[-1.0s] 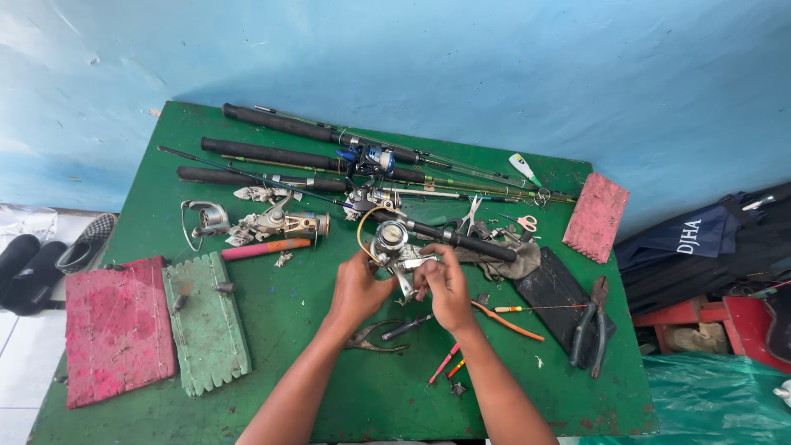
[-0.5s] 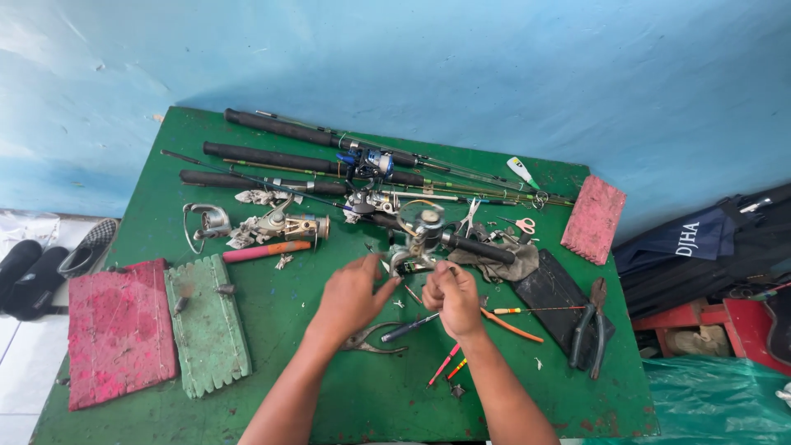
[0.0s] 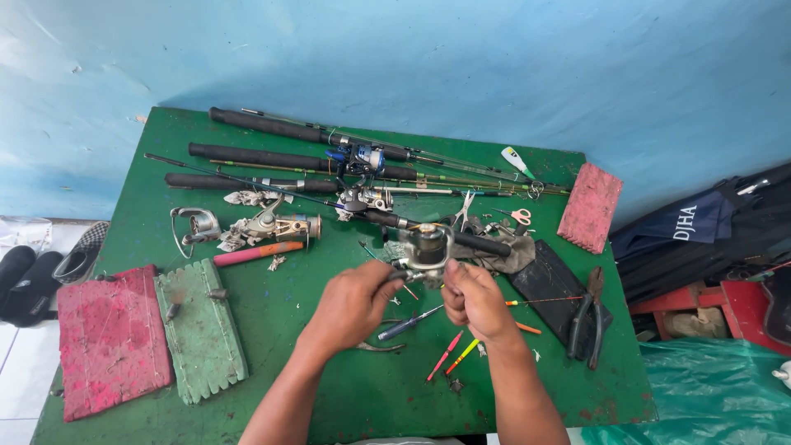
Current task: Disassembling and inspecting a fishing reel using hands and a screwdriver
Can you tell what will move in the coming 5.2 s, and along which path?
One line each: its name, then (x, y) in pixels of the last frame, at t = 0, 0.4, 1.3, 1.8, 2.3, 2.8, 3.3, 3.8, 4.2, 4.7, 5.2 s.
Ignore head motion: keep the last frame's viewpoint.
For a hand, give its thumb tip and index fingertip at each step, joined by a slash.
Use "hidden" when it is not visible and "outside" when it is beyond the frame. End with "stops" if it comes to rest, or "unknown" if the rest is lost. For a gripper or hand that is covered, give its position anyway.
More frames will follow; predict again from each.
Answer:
silver spinning reel with dark line on its spool: (424, 255) (430, 253) (414, 273) (411, 275) (409, 274) (406, 275) (405, 274) (412, 267) (420, 264) stops
left hand: (398, 285)/(392, 281) (394, 332)/(382, 332) (371, 290)/(363, 293) (371, 293)/(369, 289) (374, 298)/(367, 301) (382, 319)/(371, 324) (388, 331)/(375, 339) (387, 340)/(376, 344) (379, 327)/(366, 331) stops
right hand: (456, 257)/(459, 290) (456, 253)/(460, 287) (451, 262)/(462, 292) (450, 264)/(459, 292) (440, 264)/(451, 290) (439, 265)/(448, 292) (438, 262)/(446, 289) (447, 257)/(453, 286) (457, 254)/(462, 283) (456, 253)/(460, 281) (451, 256)/(455, 286)

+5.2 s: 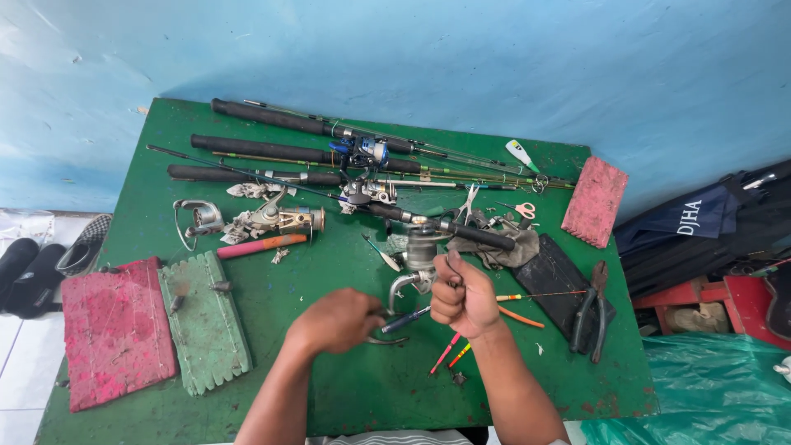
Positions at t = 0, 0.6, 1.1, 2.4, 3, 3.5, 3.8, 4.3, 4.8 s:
left hand: (377, 321)/(371, 321) (379, 316)/(374, 321) (380, 310)/(374, 314) (392, 308)/(395, 307) (370, 265)/(371, 256) (377, 285)/(382, 285) (376, 337)/(368, 343) (322, 250)/(345, 295) (373, 258)/(366, 243)
right hand: (455, 250)/(458, 280) (465, 247)/(465, 278) (475, 250)/(474, 284) (463, 251)/(466, 281) (455, 258)/(459, 287) (457, 262)/(463, 290) (472, 253)/(475, 282) (476, 256)/(479, 285) (464, 271)/(472, 298)

